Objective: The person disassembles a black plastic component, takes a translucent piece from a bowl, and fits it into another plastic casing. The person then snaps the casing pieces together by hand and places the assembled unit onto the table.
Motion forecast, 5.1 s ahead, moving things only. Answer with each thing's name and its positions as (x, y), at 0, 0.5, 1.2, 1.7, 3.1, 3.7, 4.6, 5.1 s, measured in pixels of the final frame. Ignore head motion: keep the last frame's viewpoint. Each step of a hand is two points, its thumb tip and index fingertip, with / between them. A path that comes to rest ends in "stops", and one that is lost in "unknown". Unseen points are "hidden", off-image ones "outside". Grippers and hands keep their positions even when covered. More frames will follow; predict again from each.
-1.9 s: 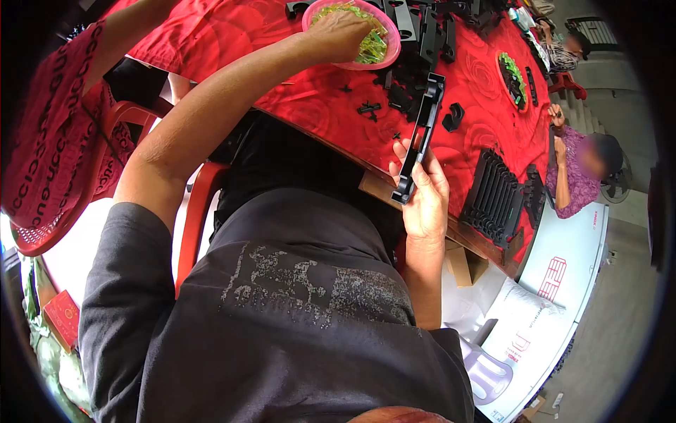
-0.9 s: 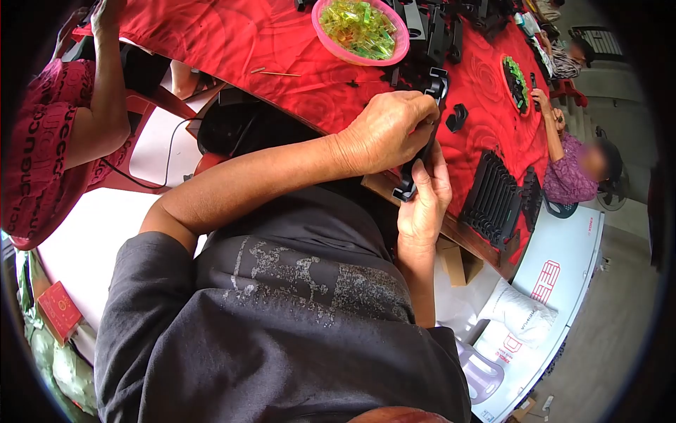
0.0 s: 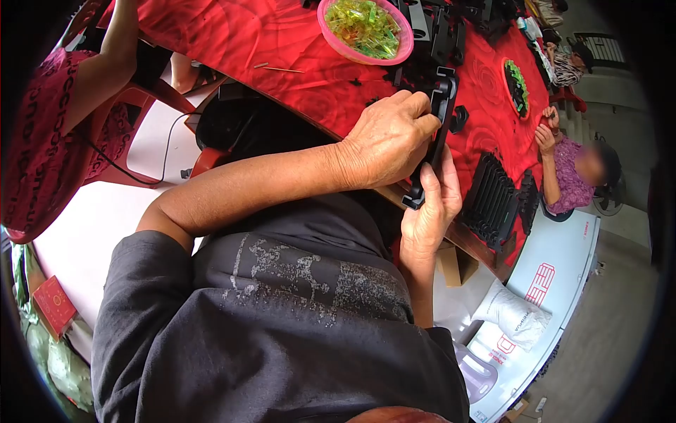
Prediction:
long black plastic casing: (435, 140) (441, 139) (446, 142) (446, 149) (457, 151) (453, 152) (440, 165) (445, 167)
translucent yellow-green vial: hidden hidden (439, 144) (442, 147) (454, 143) (451, 141) (435, 165) (443, 166)
left hand: (421, 139)/(432, 126) (426, 133)/(436, 118) (424, 138)/(436, 122) (427, 150)/(443, 126) (447, 146)/(439, 136) (448, 146)/(436, 138) (414, 178)/(436, 144) (407, 209)/(435, 170)
right hand: (425, 166)/(441, 141) (427, 166)/(447, 141) (432, 171)/(453, 135) (441, 177)/(454, 140) (448, 190)/(462, 144) (444, 192)/(460, 145) (464, 164)/(449, 148) (469, 170)/(455, 148)

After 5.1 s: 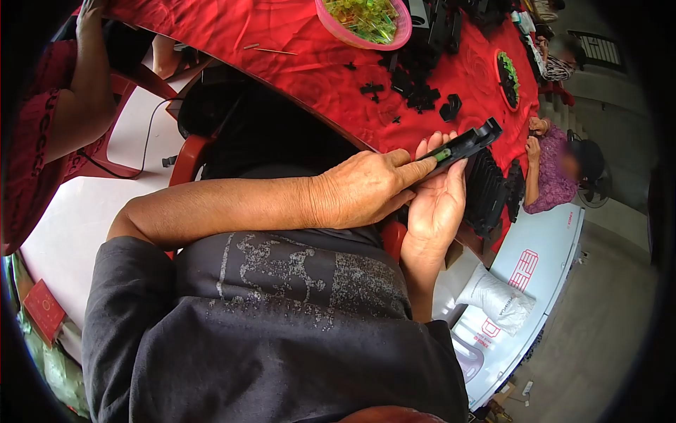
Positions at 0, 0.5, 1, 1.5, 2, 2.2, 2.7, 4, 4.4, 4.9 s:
left hand: (405, 198)/(435, 160) (408, 200)/(441, 159) (406, 201)/(444, 155) (408, 202)/(446, 160) (404, 199)/(432, 167) (405, 203)/(432, 173) (403, 196)/(440, 150) (403, 192)/(403, 168) (406, 195)/(395, 175) (416, 171)/(404, 162)
right hand: (467, 161)/(453, 137) (470, 167)/(457, 140) (468, 169)/(451, 141) (476, 171)/(461, 141) (474, 165)/(459, 138) (473, 167)/(458, 140) (466, 157)/(449, 134) (473, 166)/(458, 140) (466, 164)/(457, 138) (481, 169)/(469, 141)

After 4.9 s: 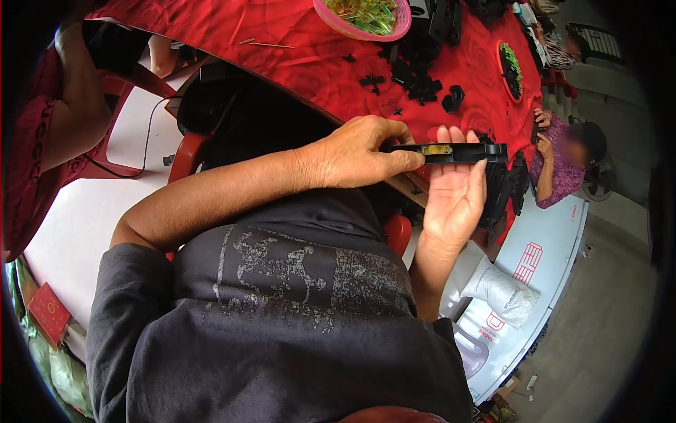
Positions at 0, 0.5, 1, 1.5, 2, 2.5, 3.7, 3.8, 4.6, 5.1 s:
long black plastic casing: (438, 153) (443, 142) (417, 127) (415, 133) (422, 126) (416, 124) (415, 134) (413, 134) (413, 139) (437, 158)
translucent yellow-green vial: (437, 150) (450, 144) (417, 125) (417, 132) (426, 124) hidden (416, 135) (414, 134) (415, 137) (439, 158)
left hand: (418, 164)/(406, 155) (413, 116)/(398, 70) (403, 84)/(386, 74) (408, 102)/(391, 64) (420, 128)/(406, 115) (415, 121)/(399, 110) (402, 141)/(403, 115) (401, 143)/(401, 119) (405, 146)/(400, 123) (372, 86)/(373, 79)
right hand: (485, 161)/(472, 133) (506, 183)/(485, 155) (452, 180)/(444, 143) (401, 171)/(413, 128) (392, 160)/(415, 122) (382, 161)/(407, 122) (380, 165)/(409, 129) (380, 165)/(408, 129) (382, 169)/(408, 131) (428, 167)/(425, 153)

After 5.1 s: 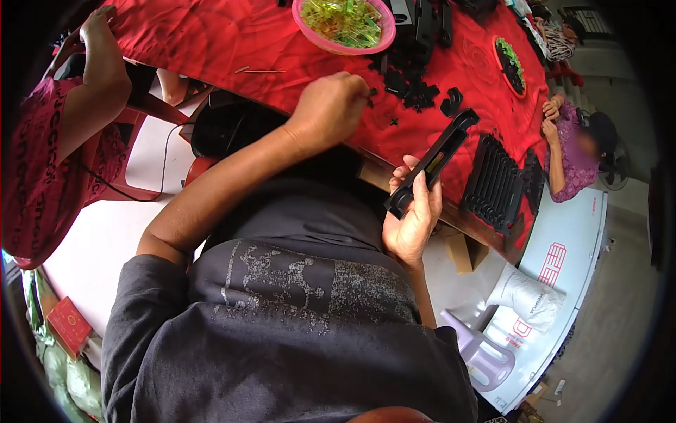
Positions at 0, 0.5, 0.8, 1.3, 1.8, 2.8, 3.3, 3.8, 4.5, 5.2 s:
long black plastic casing: (432, 163) (430, 162) (428, 162) (427, 163) (428, 162) (407, 152) (402, 158) (394, 162) (385, 164) (391, 165)
translucent yellow-green vial: (434, 163) (431, 162) (429, 162) (428, 163) (428, 162) (408, 159) hidden hidden hidden hidden
left hand: (362, 99)/(362, 93) (357, 96)/(353, 88) (359, 90)/(353, 85) (361, 87)/(354, 85) (366, 87)/(360, 85) (391, 137)/(393, 133) (389, 130)/(390, 128) (383, 142)/(382, 136) (372, 145)/(367, 141) (381, 152)/(374, 141)
right hand: (423, 173)/(420, 159) (422, 170)/(417, 161) (418, 171)/(415, 160) (419, 171)/(414, 162) (418, 171)/(416, 161) (406, 170)/(403, 150) (433, 159)/(401, 155) (439, 151)/(397, 161) (416, 144)/(387, 161) (416, 171)/(395, 168)

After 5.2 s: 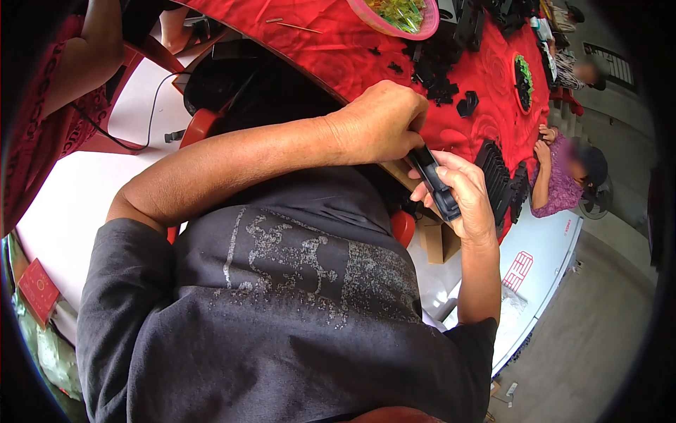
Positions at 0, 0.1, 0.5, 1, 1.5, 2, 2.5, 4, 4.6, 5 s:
long black plastic casing: (418, 154) (418, 156) (421, 154) (423, 152) (422, 154) (422, 157) (419, 154) (410, 151) (437, 129) (435, 123)
left hand: (413, 141)/(407, 127) (413, 140)/(406, 126) (409, 138)/(405, 128) (416, 137)/(410, 126) (416, 138)/(409, 129) (418, 137)/(409, 129) (416, 133)/(406, 126) (409, 133)/(404, 127) (421, 144)/(433, 112) (421, 166)/(432, 129)
right hand: (443, 166)/(419, 157) (444, 169)/(420, 160) (445, 173)/(426, 159) (448, 169)/(427, 154) (445, 170)/(424, 154) (434, 174)/(421, 153) (432, 172)/(418, 153) (412, 157)/(403, 151) (438, 147)/(436, 139) (434, 149)/(439, 138)

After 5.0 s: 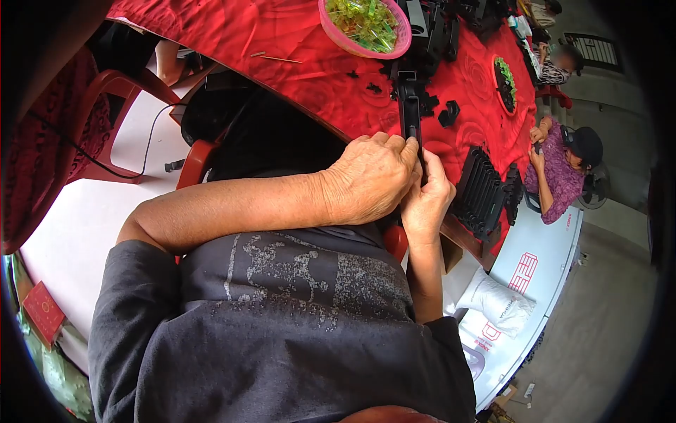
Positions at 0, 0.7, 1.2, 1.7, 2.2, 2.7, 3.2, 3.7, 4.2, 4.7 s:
long black plastic casing: (412, 135) (414, 122) (422, 123) (415, 131) (430, 146) (437, 149) (433, 152) (431, 153) (428, 163) (425, 158)
left hand: (402, 178)/(409, 141) (434, 179)/(410, 130) (430, 183)/(419, 127) (408, 164)/(413, 126) (405, 183)/(429, 145) (406, 193)/(436, 154) (403, 194)/(431, 153) (404, 197)/(429, 152) (391, 164)/(394, 143) (411, 171)/(404, 153)
right hand: (415, 160)/(418, 149) (407, 142)/(418, 130) (397, 149)/(415, 131) (429, 155)/(412, 137) (455, 146)/(441, 120) (457, 153)/(442, 125) (452, 155)/(436, 129) (449, 155)/(435, 131) (456, 158)/(443, 133) (447, 158)/(436, 131)

